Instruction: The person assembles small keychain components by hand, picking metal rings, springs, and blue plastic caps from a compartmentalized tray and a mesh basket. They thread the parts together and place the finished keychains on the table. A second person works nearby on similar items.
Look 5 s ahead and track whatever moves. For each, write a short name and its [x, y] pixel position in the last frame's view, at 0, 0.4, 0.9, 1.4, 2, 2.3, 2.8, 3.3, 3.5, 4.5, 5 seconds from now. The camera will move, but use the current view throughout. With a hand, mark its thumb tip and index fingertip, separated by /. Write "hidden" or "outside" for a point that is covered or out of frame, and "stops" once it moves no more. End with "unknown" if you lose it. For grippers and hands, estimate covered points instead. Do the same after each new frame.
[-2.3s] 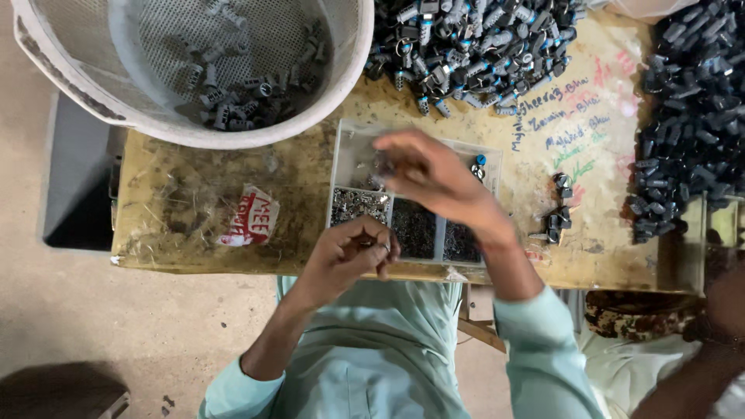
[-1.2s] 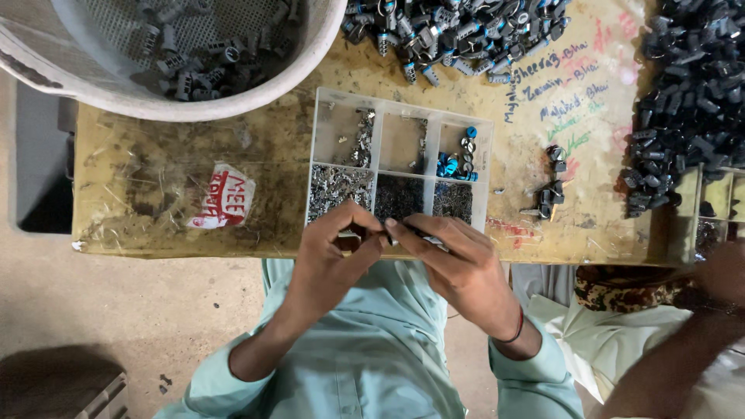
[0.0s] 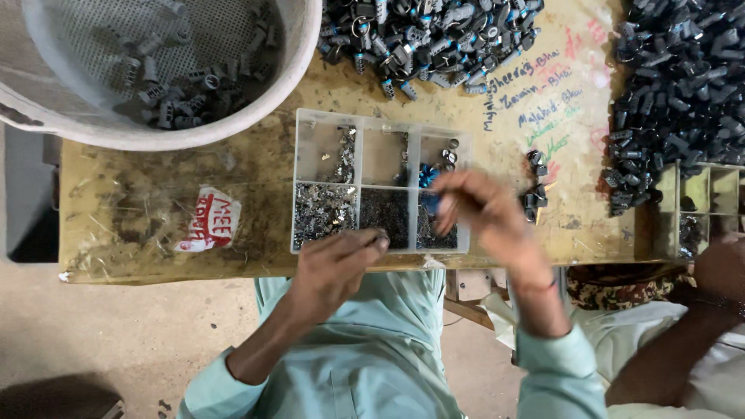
white mesh basket: [151, 44] [151, 44] [151, 44] [151, 44] [151, 44] [151, 44] [151, 44] [151, 44] outside outside outside
small grey lock cylinder: [381, 241] [386, 249] [392, 270] [380, 250] [385, 239] [387, 240] [490, 187] hidden hidden hidden [487, 165]
blue cap: hidden [392, 249] [388, 250] [384, 252] [388, 239] [388, 241] [497, 187] hidden hidden hidden [490, 174]
black-headed key: [536, 159] [536, 159] [536, 159] [536, 159] [529, 175] [422, 228] [513, 182] hidden hidden hidden hidden
handful of grey lock cylinders: hidden hidden hidden hidden hidden hidden hidden hidden hidden [208, 96] [161, 91]
left hand: [367, 257]/[382, 245] [371, 272]/[384, 259] [381, 276]/[386, 257] [373, 258]/[382, 239] [380, 244]/[389, 226] [377, 247]/[386, 226] [393, 241]/[397, 201] [100, 99]/[84, 66] outside [28, 108]/[3, 99] [26, 125]/outside
right hand: [445, 203]/[436, 190] [403, 250]/[400, 247] [387, 277]/[393, 251] [554, 165]/[553, 148] [551, 168]/[536, 163] [423, 233]/[418, 212] [507, 194]/[505, 174] [438, 135]/[428, 114] [294, 35]/outside [182, 53]/outside [148, 135]/[138, 71]

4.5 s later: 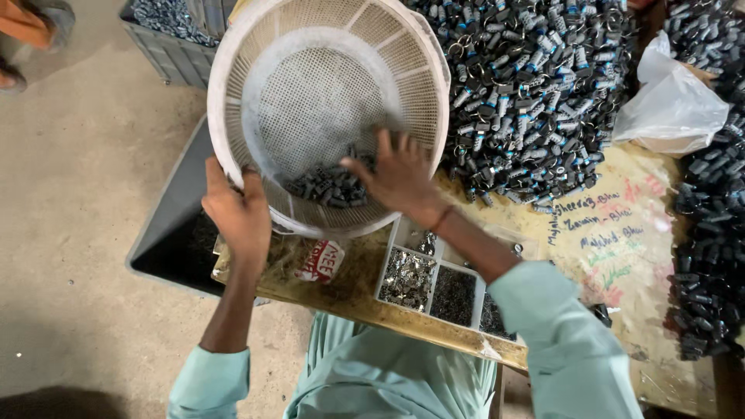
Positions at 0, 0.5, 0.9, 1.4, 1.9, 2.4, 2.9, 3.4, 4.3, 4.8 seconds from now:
white mesh basket: [328, 111] [319, 114] [301, 117] [302, 132] [304, 137] [318, 133] [320, 135] [312, 131] [309, 146] [309, 146]
handful of grey lock cylinders: [343, 184] [318, 175] [324, 178] [450, 163] [473, 240] [469, 244] stops
handful of grey lock cylinders: hidden hidden [326, 193] [326, 193] [326, 193] [326, 193] [301, 196] [417, 160] [469, 244] [469, 244]
left hand: [249, 171]/[239, 164] [241, 180]/[233, 168] [240, 197]/[229, 169] [233, 203]/[226, 175] [231, 198]/[225, 169] [253, 193]/[241, 171] [263, 188]/[242, 171] [250, 180]/[229, 166] [406, 236]/[422, 215] [404, 225]/[416, 216]
right hand: [341, 156]/[378, 124] [296, 201]/[306, 161] [304, 187]/[310, 153] [427, 177]/[422, 151] [465, 243]/[467, 226] [355, 154]/[370, 134] [291, 191]/[300, 173] [396, 162]/[399, 161] [534, 225]/[520, 223] [545, 290]/[531, 290]

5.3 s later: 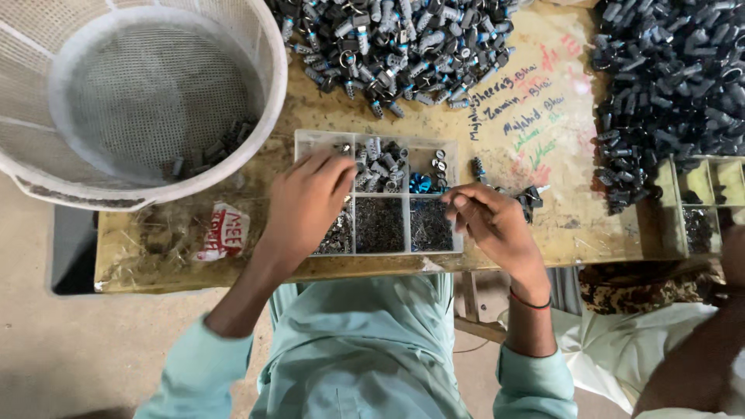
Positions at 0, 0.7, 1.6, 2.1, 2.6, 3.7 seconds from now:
tiny metal lock part: hidden [314, 239] [320, 233] [354, 235] [376, 227] [377, 227]
left hand: [354, 176]/[350, 166] [329, 238]/[325, 225] [322, 239]/[322, 225] [353, 244]/[353, 231] [373, 232]/[373, 222] [369, 234]/[372, 223]
right hand: [454, 202]/[444, 199] [388, 232]/[386, 221] [393, 247]/[389, 229] [383, 230]/[384, 221] [389, 224]/[387, 228] [385, 236]/[387, 227]

